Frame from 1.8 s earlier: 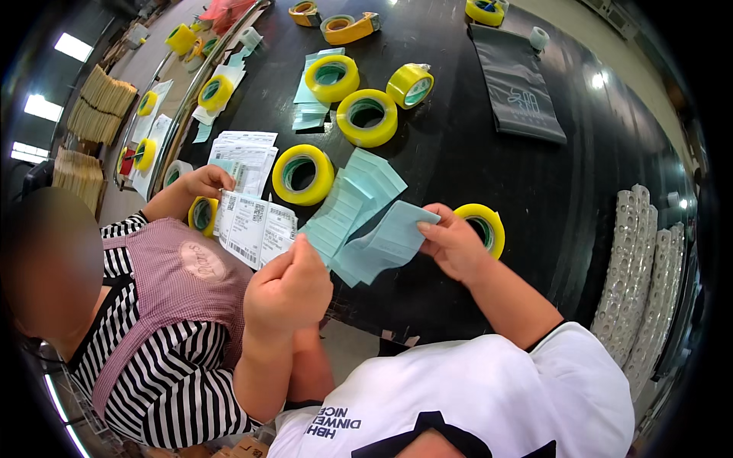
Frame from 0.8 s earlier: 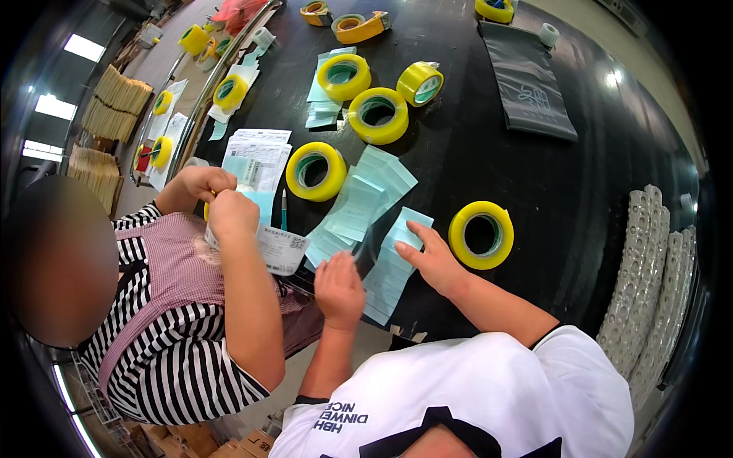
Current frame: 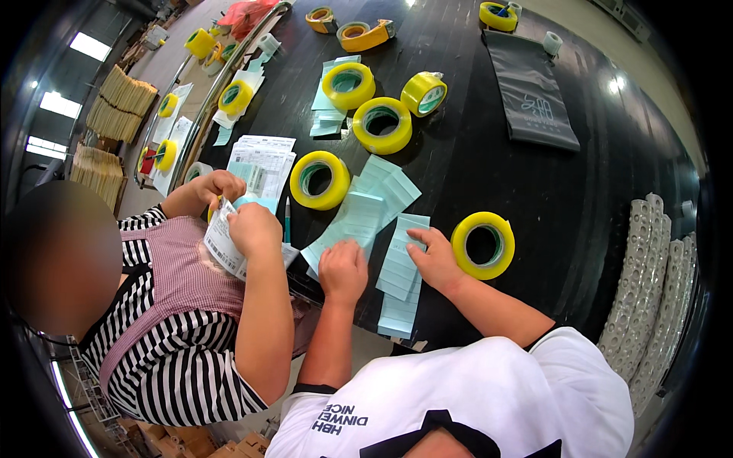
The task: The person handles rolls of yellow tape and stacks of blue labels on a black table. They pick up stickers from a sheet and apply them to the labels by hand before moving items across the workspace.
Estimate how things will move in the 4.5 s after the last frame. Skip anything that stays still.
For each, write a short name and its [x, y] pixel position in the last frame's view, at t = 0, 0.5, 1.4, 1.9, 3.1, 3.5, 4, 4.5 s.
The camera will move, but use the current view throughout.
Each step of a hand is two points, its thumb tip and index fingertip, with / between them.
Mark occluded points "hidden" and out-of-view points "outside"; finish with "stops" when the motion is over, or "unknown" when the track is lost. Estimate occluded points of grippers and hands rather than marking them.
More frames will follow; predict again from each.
bunch of blue label strips: [402, 273] [402, 276] [408, 286] [408, 290] [411, 292] [409, 281] [408, 286] [409, 278]
bunch of blue label strips: [360, 214] [370, 215] [368, 208] [365, 214] [362, 226] [366, 211] [363, 225] [361, 230]
left hand: [364, 252]/[356, 246] [363, 239]/[361, 202] [353, 256]/[331, 225] [353, 266]/[329, 239] [391, 288]/[379, 271] [342, 265]/[333, 243] [336, 261]/[341, 248] [334, 259]/[338, 254]
right hand: [411, 247]/[409, 234] [412, 253]/[411, 237] [416, 266]/[422, 241] [413, 269]/[421, 238] [419, 269]/[437, 236] [417, 270]/[427, 239] stops

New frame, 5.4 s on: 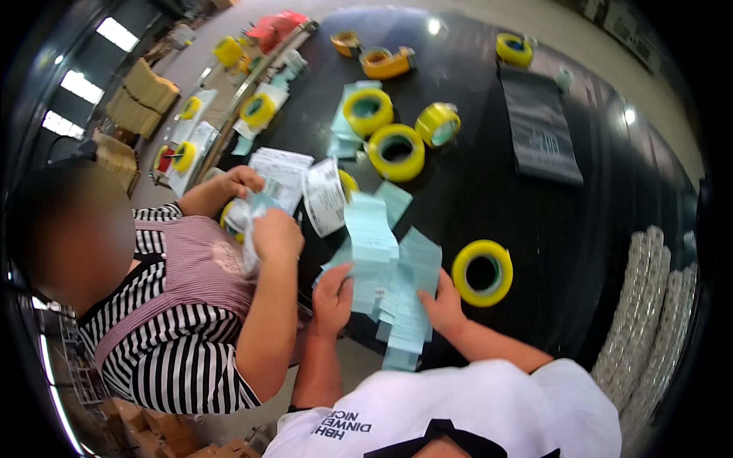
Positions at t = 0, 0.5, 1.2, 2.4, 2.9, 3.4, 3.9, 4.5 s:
bunch of blue label strips: [410, 295] [411, 284] [406, 277] [412, 249] [409, 228] [419, 225] [416, 247] [413, 265]
bunch of blue label strips: [371, 246] [345, 217] [315, 203] [335, 218] [348, 221] [362, 213] [377, 228] [378, 229]
left hand: [349, 279]/[344, 262] [346, 247]/[340, 227] [348, 236]/[316, 219] [339, 245]/[337, 231] [344, 240]/[338, 228] [355, 238]/[348, 231] [372, 249]/[369, 246] [365, 242]/[370, 231]
right hand: [421, 291]/[426, 264] [429, 280]/[431, 259] [424, 271]/[425, 243] [393, 227]/[376, 215] [401, 209]/[398, 184] [419, 201]/[427, 188] [412, 209]/[420, 205] [414, 253]/[433, 222]

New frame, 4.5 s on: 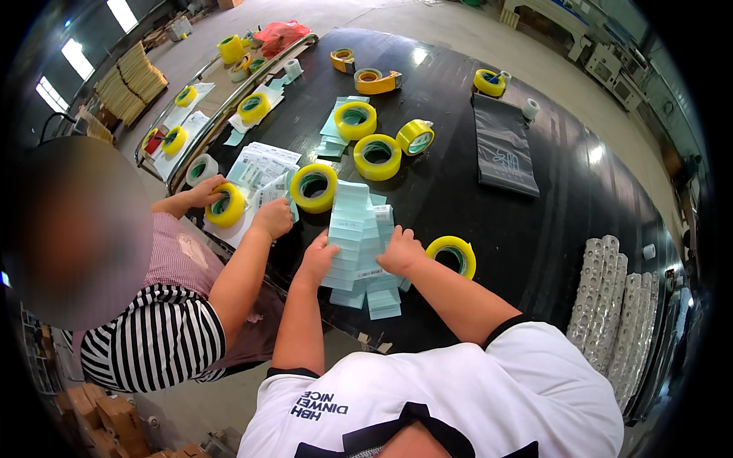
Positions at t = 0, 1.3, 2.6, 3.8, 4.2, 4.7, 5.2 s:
yellow tape roll: [315, 188] [315, 188] [296, 225] stops
bunch of blue label strips: [381, 269] [370, 273] [362, 277] [374, 256] [376, 253] [371, 253] [357, 265]
bunch of blue label strips: [349, 235] [312, 257] [299, 247] [288, 251] stops
left hand: [337, 246]/[341, 237] [291, 271]/[290, 256] [278, 247]/[277, 246] [360, 263]/[329, 240] [373, 258]/[348, 228] [374, 291]/[366, 254] [386, 288]/[372, 249]
right hand: [382, 259]/[401, 232] [372, 252]/[358, 238] [324, 243]/[310, 231] [383, 278]/[411, 242] [382, 274]/[412, 243] [386, 272]/[403, 249] [379, 181]/[386, 164]

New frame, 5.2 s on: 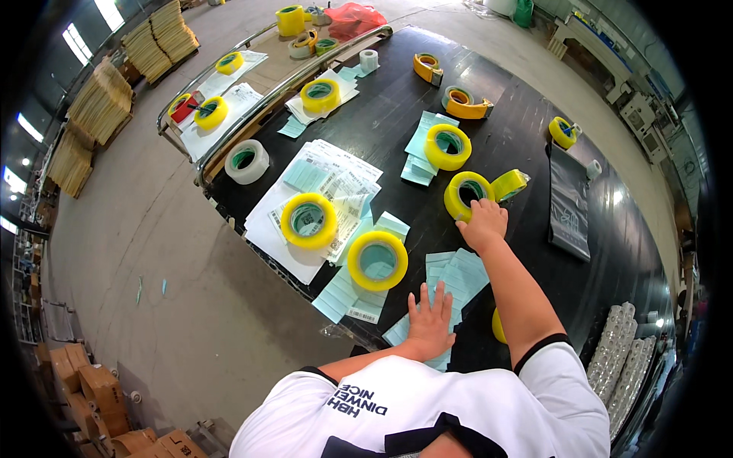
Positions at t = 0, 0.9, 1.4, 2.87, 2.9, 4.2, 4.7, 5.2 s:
yellow tape roll: [468, 196] [457, 282] stops
barcode sticker strip: [315, 183] [315, 183] [315, 183] [315, 183] [315, 183] [315, 175] [283, 168] [254, 131]
left hand: [452, 335]/[447, 294] [424, 337]/[414, 332] [443, 282]/[450, 252] [430, 404]/[432, 372] [427, 403]/[430, 371] [311, 168]/[318, 173] [289, 141]/[295, 144] [240, 103]/[252, 101]
right hand: [464, 221]/[474, 204] [448, 313]/[450, 303] [451, 358]/[462, 343] [457, 457]/[473, 451] [455, 456]/[471, 450] [336, 242]/[345, 225] [282, 205]/[289, 202] [315, 176]/[331, 152]

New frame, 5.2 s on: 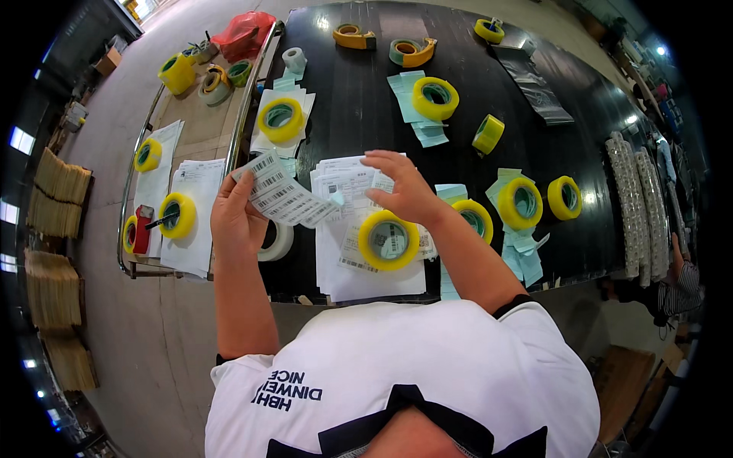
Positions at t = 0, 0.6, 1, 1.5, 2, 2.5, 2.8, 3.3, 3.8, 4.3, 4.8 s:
yellow tape roll: [388, 239] [388, 239] [388, 239] [388, 239] [398, 255] [401, 259] [401, 259] [402, 262] [400, 256] stops
barcode sticker strip: [284, 195] [325, 222] [331, 225] [297, 203] [301, 181] [302, 175] [297, 173] [286, 167] [302, 154] [335, 163] [380, 150]
white shipping labels: [409, 223] [409, 223] [409, 223] [394, 204] [399, 215] [398, 213] [399, 214] [409, 221] [426, 210] stops
left hand: [239, 176]/[251, 165] [301, 211]/[310, 201] [311, 241]/[315, 238] [283, 244]/[287, 239] [274, 214]/[281, 209] [269, 213]/[275, 207] [263, 210]/[267, 203] [244, 202]/[248, 191] [273, 176]/[280, 169] [291, 116]/[297, 107] [332, 96]/[341, 90]
right hand: [371, 196]/[367, 163] [338, 230]/[330, 224] [343, 249]/[335, 244] [378, 227]/[381, 206] [395, 240]/[399, 215] [386, 228]/[385, 202] [391, 224]/[390, 202] [411, 236]/[415, 209] [358, 214]/[352, 176] [365, 214]/[350, 209] [395, 210]/[380, 199]

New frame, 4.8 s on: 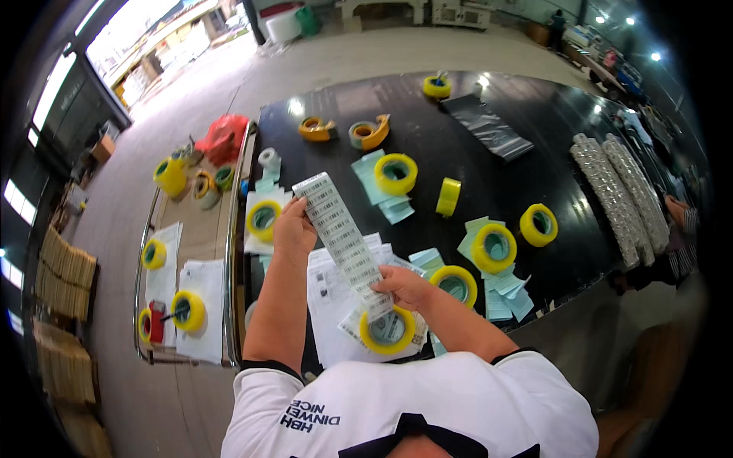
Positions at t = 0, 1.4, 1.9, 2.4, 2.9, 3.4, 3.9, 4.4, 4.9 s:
yellow tape roll: [538, 224] [538, 224] [538, 224] [538, 224] [538, 224] [538, 224] [536, 223] [544, 221] [333, 197]
barcode sticker strip: [342, 242] [433, 221] [419, 234] [359, 274] [375, 254] [322, 227] [323, 227] [324, 223] [329, 234]
left hand: [300, 198]/[306, 191] [400, 160]/[409, 165] [391, 166]/[404, 165] [326, 254]/[341, 247] [359, 248]/[349, 220] [311, 211]/[311, 193] [311, 221]/[312, 211] [312, 219]/[309, 207] [306, 213]/[305, 206]
right hand: [371, 287]/[357, 280] [451, 268]/[442, 260] [429, 281]/[419, 257] [369, 308]/[360, 292] [378, 248]/[380, 237] [511, 243]/[513, 233] [517, 205]/[518, 199] [531, 230]/[539, 223] [339, 218]/[337, 215]

